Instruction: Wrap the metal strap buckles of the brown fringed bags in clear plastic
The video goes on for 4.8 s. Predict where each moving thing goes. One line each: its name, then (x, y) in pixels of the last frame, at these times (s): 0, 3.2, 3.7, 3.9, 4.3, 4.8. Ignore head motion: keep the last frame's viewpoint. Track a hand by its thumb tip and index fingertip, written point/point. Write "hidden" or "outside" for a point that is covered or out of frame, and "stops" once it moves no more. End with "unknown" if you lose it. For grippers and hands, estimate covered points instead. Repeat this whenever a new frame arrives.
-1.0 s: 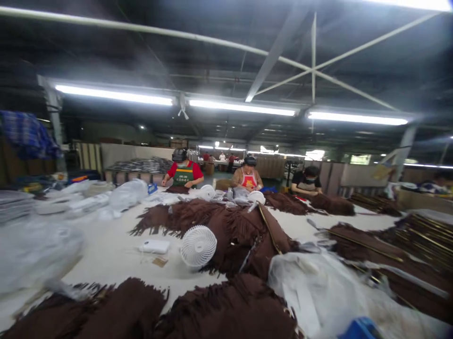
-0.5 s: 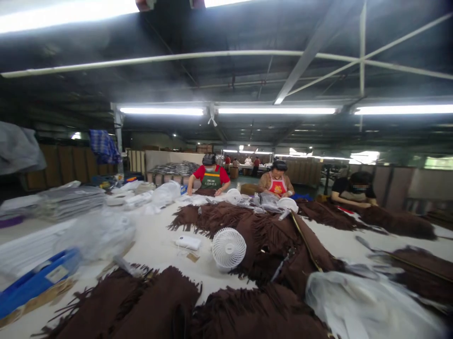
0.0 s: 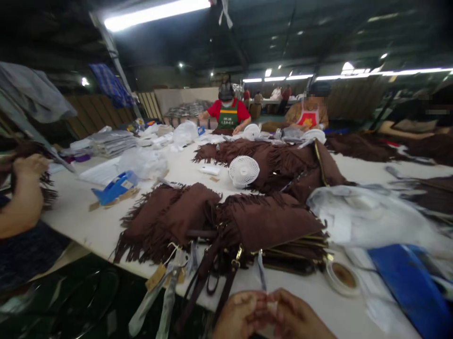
clear plastic strap sleeve: hidden hidden (333, 264) (283, 286) outside outside

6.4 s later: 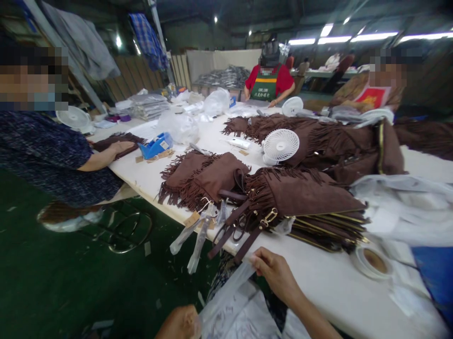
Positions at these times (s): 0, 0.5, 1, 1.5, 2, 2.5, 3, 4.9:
brown fringed bag: (304, 195) (304, 195) (303, 192) (304, 191) (307, 193) (308, 194) (312, 191) (315, 192)
clear plastic strap sleeve: (226, 292) (232, 273) (220, 272) (223, 270) (232, 271) (247, 264) (247, 260) (274, 227)
left hand: (208, 323)/(197, 327) (235, 270)/(230, 277) (218, 271)/(220, 280) (221, 272)/(227, 272) (231, 272)/(233, 279) (248, 262)/(250, 265) (250, 255)/(249, 262) (280, 212)/(277, 215)
right hand: (253, 255)/(256, 266) (250, 246)/(252, 249) (246, 237)/(249, 243) (247, 239)/(248, 244) (249, 243)/(251, 248) (252, 245)/(255, 252) (274, 218)/(267, 219) (274, 231)/(264, 233)

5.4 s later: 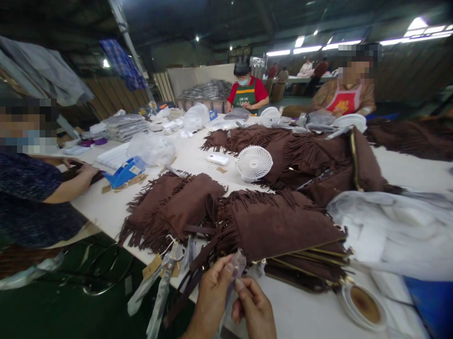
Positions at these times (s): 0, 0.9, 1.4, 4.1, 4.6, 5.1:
brown fringed bag: (283, 229) (274, 233) (276, 234) hidden hidden (276, 233)
clear plastic strap sleeve: (232, 287) (223, 304) (226, 310) hidden hidden (218, 315)
left hand: (231, 263)/(236, 255) (233, 277)/(228, 274) (232, 275)/(232, 279) unknown
right hand: (239, 281)/(234, 292) (236, 279)/(239, 277) (238, 286)/(235, 282) outside outside outside/(289, 336)

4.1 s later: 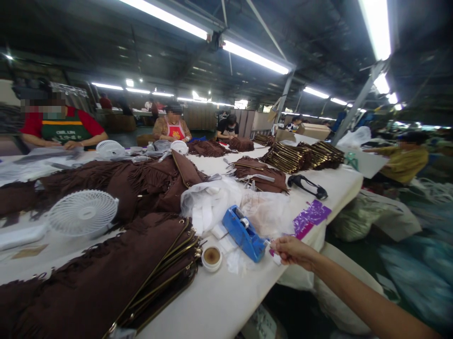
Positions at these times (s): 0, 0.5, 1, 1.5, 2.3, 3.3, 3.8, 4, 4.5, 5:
brown fringed bag: hidden hidden (105, 283) (82, 297) (86, 296) hidden hidden hidden (111, 280) (116, 272)
piece of clear tape: (268, 244) (265, 242) outside outside outside hidden hidden hidden hidden hidden
right hand: (270, 246)/(274, 249) (268, 249)/(272, 252) outside outside outside unknown

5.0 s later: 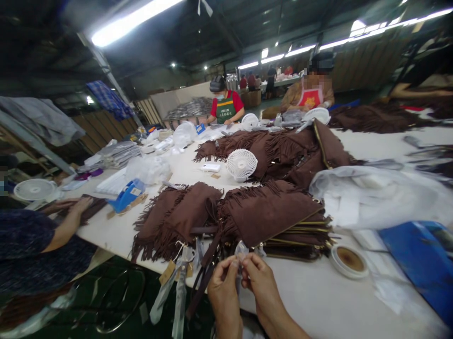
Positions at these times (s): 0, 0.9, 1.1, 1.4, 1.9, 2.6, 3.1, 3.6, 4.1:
brown fringed bag: (269, 211) (266, 210) (265, 211) (266, 210) (263, 211) (267, 215) (264, 220) (266, 222) (261, 220)
clear plastic strap sleeve: (240, 266) (243, 290) (243, 290) (243, 289) (242, 290) (239, 258) (244, 299) (233, 293) (234, 296)
left hand: (237, 261)/(236, 260) (239, 261)/(241, 259) (239, 260)/(243, 259) (241, 262)/(245, 262) (238, 261)/(241, 261) (241, 260)/(242, 268) (240, 263)/(249, 265) (236, 256)/(244, 263) (228, 250)/(247, 262)
right hand: (240, 255)/(243, 267) (242, 255)/(243, 264) (241, 254)/(242, 263) (242, 254)/(241, 263) (242, 256)/(241, 262) (252, 268)/(244, 267) (281, 269)/(276, 267) (275, 248)/(275, 243) (266, 234)/(264, 243)

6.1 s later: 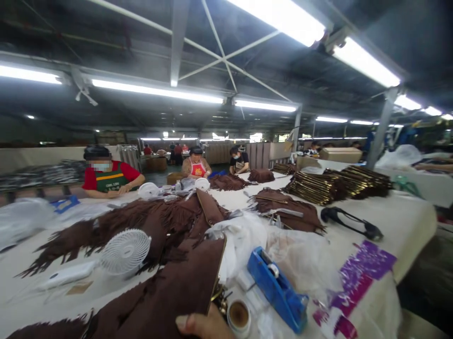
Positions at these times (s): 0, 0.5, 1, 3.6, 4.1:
brown fringed bag: hidden (223, 227) (235, 213) stops

